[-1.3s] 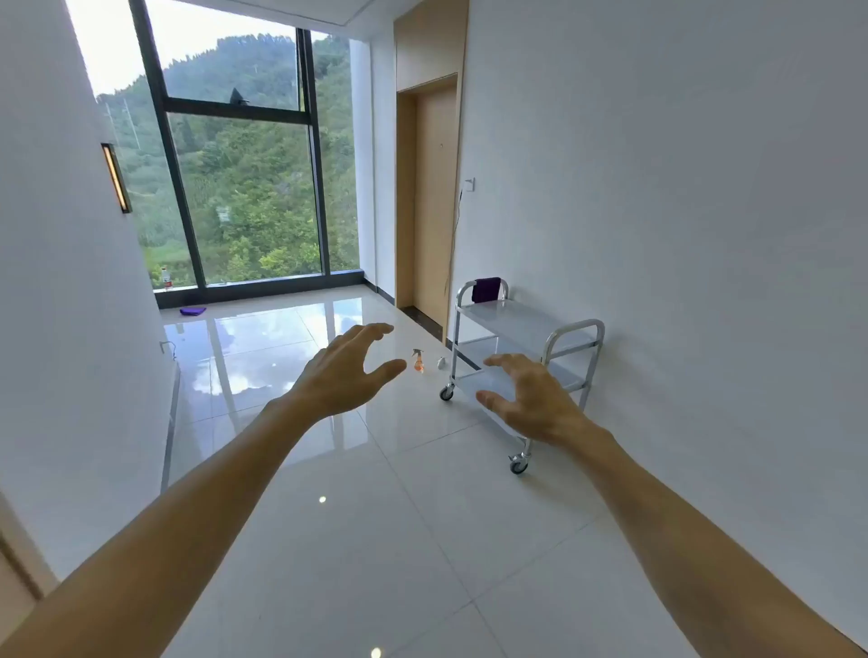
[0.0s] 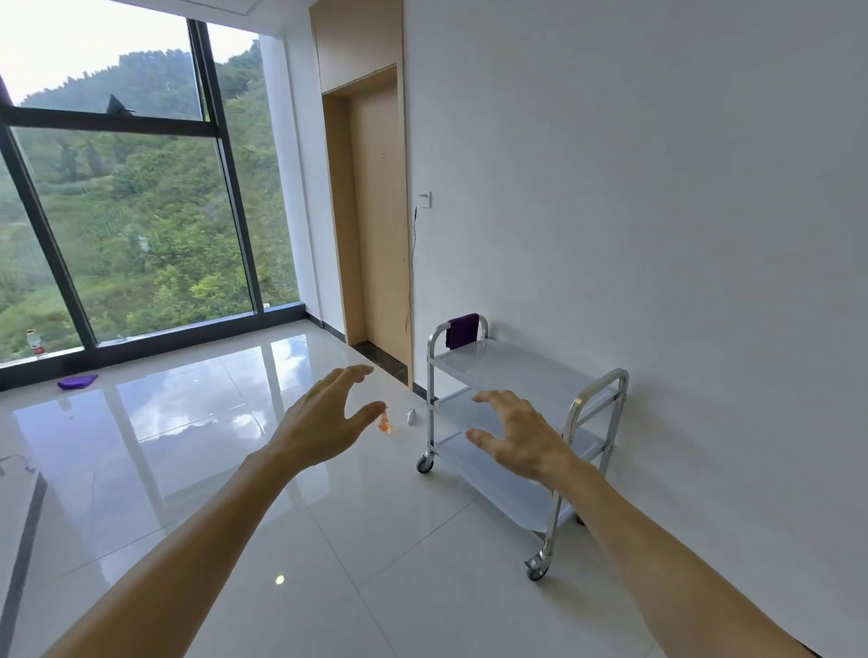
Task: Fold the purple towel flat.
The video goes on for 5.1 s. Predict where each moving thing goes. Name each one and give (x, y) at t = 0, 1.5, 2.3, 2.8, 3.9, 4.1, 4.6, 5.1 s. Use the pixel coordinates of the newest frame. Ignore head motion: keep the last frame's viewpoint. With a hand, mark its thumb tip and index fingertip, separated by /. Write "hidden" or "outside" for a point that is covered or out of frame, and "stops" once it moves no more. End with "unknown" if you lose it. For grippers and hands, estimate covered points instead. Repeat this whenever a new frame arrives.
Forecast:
purple towel: (462, 330) (462, 330) (462, 330) (462, 330) (467, 319) (470, 312) (484, 323) (481, 350)
left hand: (385, 404)/(371, 367) (411, 298)/(411, 290) (440, 301)/(442, 300) (452, 316)/(452, 316) (448, 311)/(449, 312) (454, 297)/(455, 296) (474, 302)/(475, 301) (462, 335)/(463, 335)
right hand: (468, 430)/(475, 396) (442, 305)/(447, 298) (465, 300)/(468, 299) (472, 306)/(474, 309) (481, 302)/(480, 300) (487, 297)/(484, 296) (499, 314)/(499, 313) (487, 348)/(486, 348)

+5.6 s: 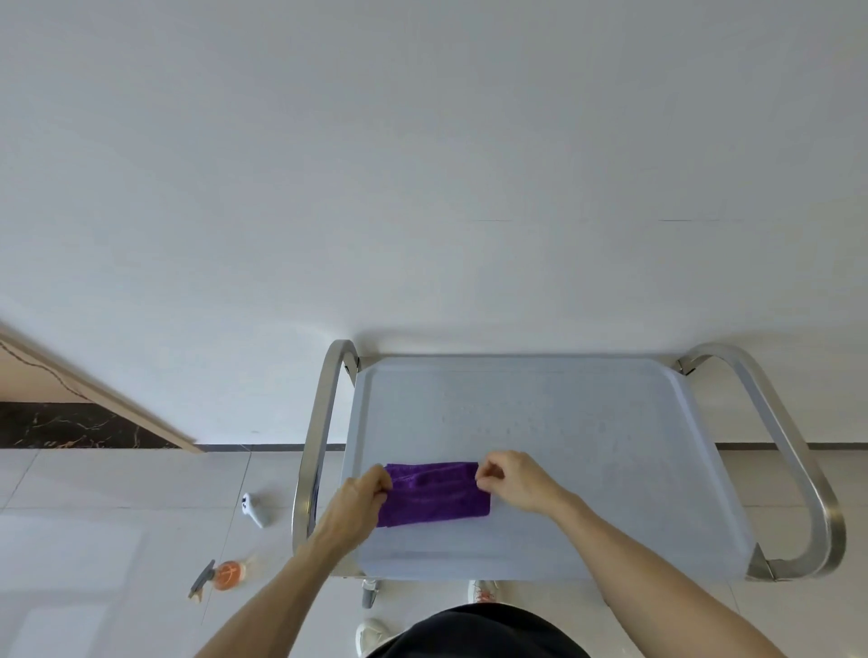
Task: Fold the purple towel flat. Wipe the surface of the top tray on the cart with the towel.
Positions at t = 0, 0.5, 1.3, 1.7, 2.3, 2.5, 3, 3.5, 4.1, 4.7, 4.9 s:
purple towel: (433, 493) (434, 490) (431, 491) (383, 522) (347, 526) (403, 538) (352, 502) (403, 501) (436, 461) (455, 405) (462, 449)
left hand: (372, 491)/(384, 492) (405, 495)/(413, 500) (447, 502)/(470, 484) (406, 508)/(395, 477) (379, 502)/(359, 470) (437, 517)/(418, 482) (381, 478)/(365, 448) (430, 483)/(429, 450) (463, 450)/(456, 418) (484, 398)/(479, 372) (485, 439)/(487, 410)
right hand: (482, 481)/(480, 483) (508, 500)/(500, 503) (505, 508)/(505, 474) (506, 505)/(507, 470) (501, 499)/(507, 464) stops

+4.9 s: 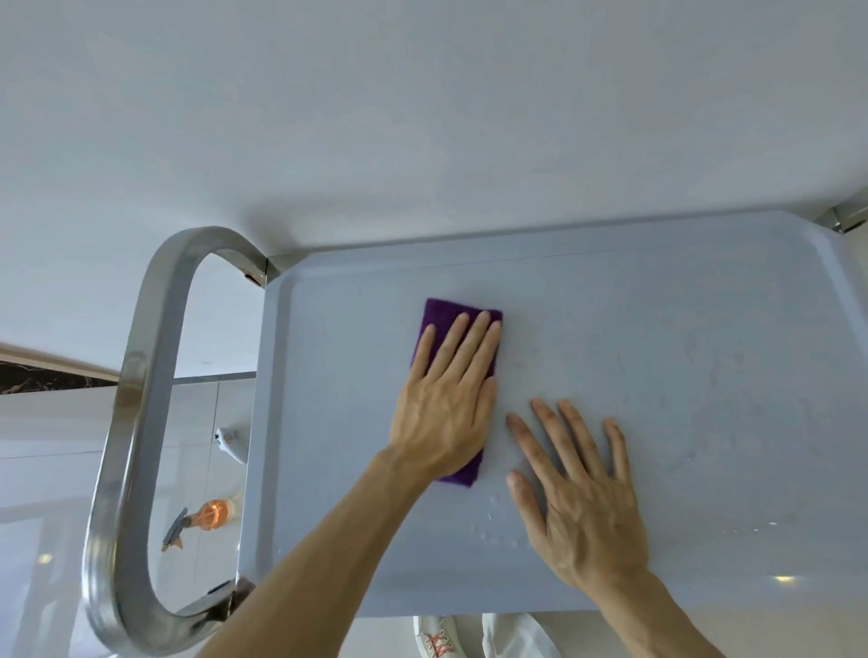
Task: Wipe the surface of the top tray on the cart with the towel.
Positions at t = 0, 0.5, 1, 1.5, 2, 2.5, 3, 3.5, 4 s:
purple towel: (450, 391) (412, 519) (415, 524) (413, 525) (557, 539) (464, 454) (437, 372) (468, 373) (582, 344)
left hand: (486, 379)/(487, 329) (447, 494)/(427, 436) (447, 501)/(430, 442) (443, 502)/(428, 441) (594, 519)/(566, 454) (497, 430)/(460, 380) (464, 353)/(440, 304) (498, 361)/(489, 308) (619, 337)/(614, 286)
right hand: (517, 472)/(523, 413) (530, 462)/(525, 412) (529, 464)/(525, 416) (662, 469)/(660, 411) (657, 459)/(656, 402) stops

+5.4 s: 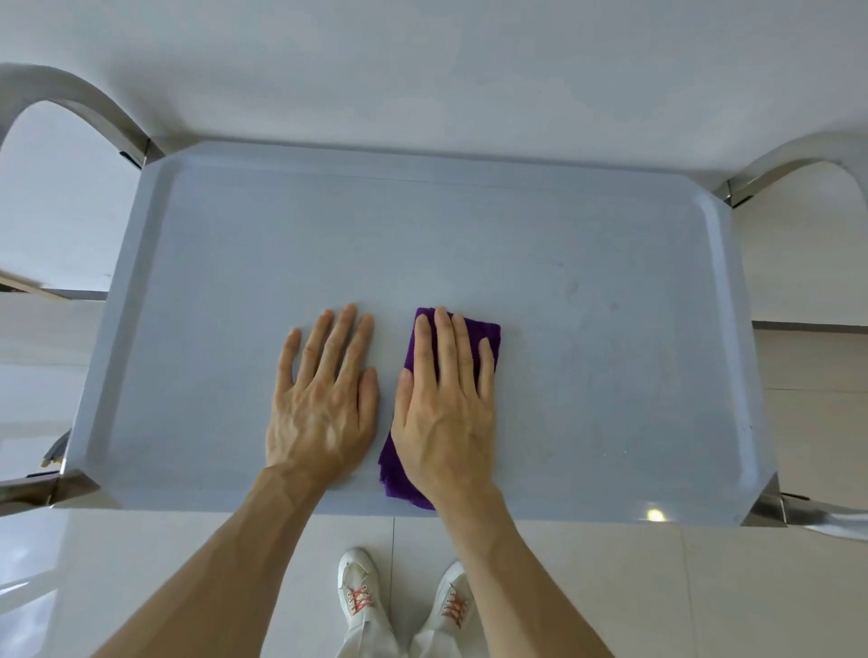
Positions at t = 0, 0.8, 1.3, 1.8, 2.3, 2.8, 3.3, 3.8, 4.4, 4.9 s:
purple towel: (442, 407) (480, 457) (531, 393) (579, 406) (580, 405) (567, 285) (529, 339) (458, 231) (545, 290) (631, 383)
left hand: (362, 368)/(355, 320) (360, 366)/(355, 316) (359, 367)/(354, 317) (363, 371)/(357, 319) (409, 320)/(408, 277) stops
right hand: (418, 368)/(435, 321) (438, 435)/(445, 376) (491, 364)/(519, 313) (532, 381)/(557, 323) (541, 373)/(558, 318) (539, 249)/(559, 211) (498, 320)/(514, 268) (433, 210)/(438, 172) (515, 268)/(543, 224) (600, 353)/(625, 307)

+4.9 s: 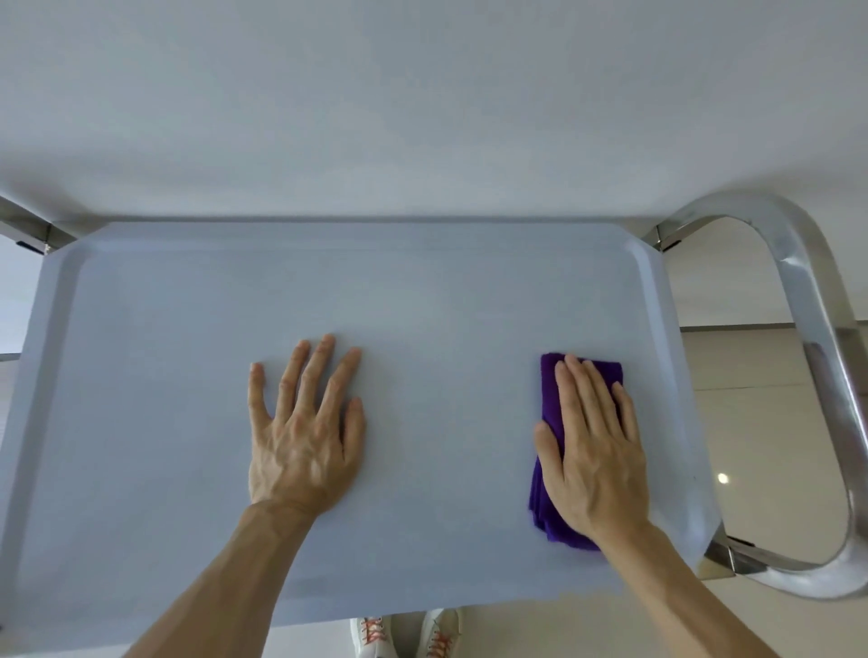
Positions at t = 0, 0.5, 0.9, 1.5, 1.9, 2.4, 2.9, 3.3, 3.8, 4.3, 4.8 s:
purple towel: (579, 449) (580, 439) (580, 438) (534, 303) (614, 284) (567, 401) (603, 324) (650, 417) (579, 523) (576, 464) (690, 543)
left hand: (347, 399)/(345, 351) (348, 400)/(346, 353) (465, 428)/(455, 377) stops
right hand: (547, 419)/(569, 367) (550, 405)/(575, 357) (548, 406)/(572, 356) (502, 284)/(511, 235) (594, 263)/(601, 220) (543, 380)/(544, 330) (573, 299)/(592, 255) (624, 387)/(627, 343) (547, 499)/(545, 441) (558, 433)/(580, 387) (669, 513)/(694, 467)

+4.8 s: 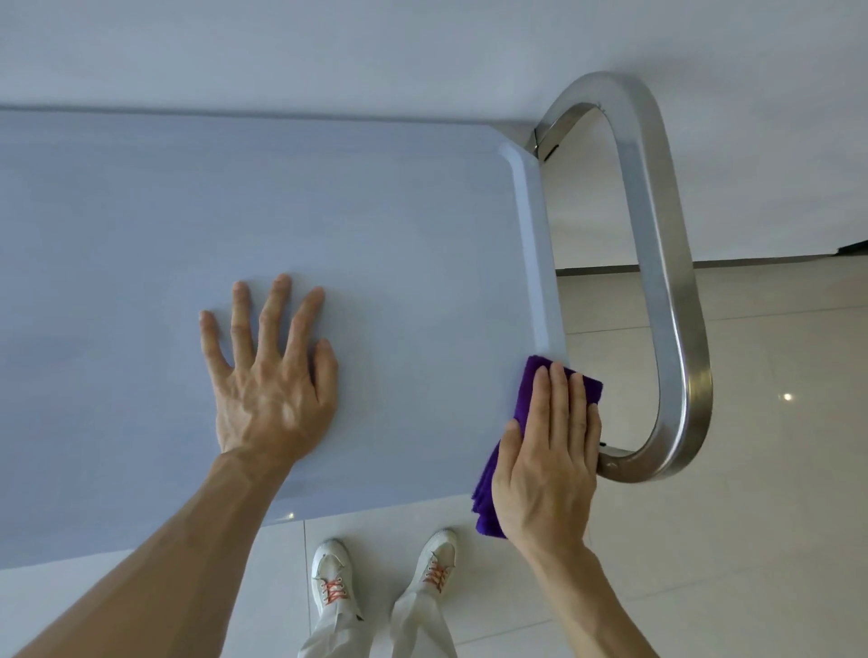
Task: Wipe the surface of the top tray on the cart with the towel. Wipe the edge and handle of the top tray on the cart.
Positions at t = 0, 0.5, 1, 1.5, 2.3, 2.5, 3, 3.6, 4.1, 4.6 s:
purple towel: (540, 446) (520, 307) (517, 251) (634, 225) (623, 198) (647, 277) (658, 425) (637, 455) (628, 451) (554, 470)
left hand: (313, 345)/(304, 293) (313, 345)/(304, 292) (312, 347)/(304, 292) (317, 348)/(307, 295) (315, 349)/(307, 295) (318, 350)/(312, 298) (317, 346)/(310, 298) (320, 357)/(312, 307) (406, 461)/(426, 459) (501, 521)/(487, 459)
right hand: (523, 421)/(550, 375) (499, 271)/(529, 230) (515, 226)/(509, 164) (608, 179)/(630, 86) (615, 136)/(615, 81) (634, 230)/(651, 147) (671, 382)/(700, 335) (660, 422)/(743, 416) (648, 465)/(732, 467) (597, 490)/(619, 463)

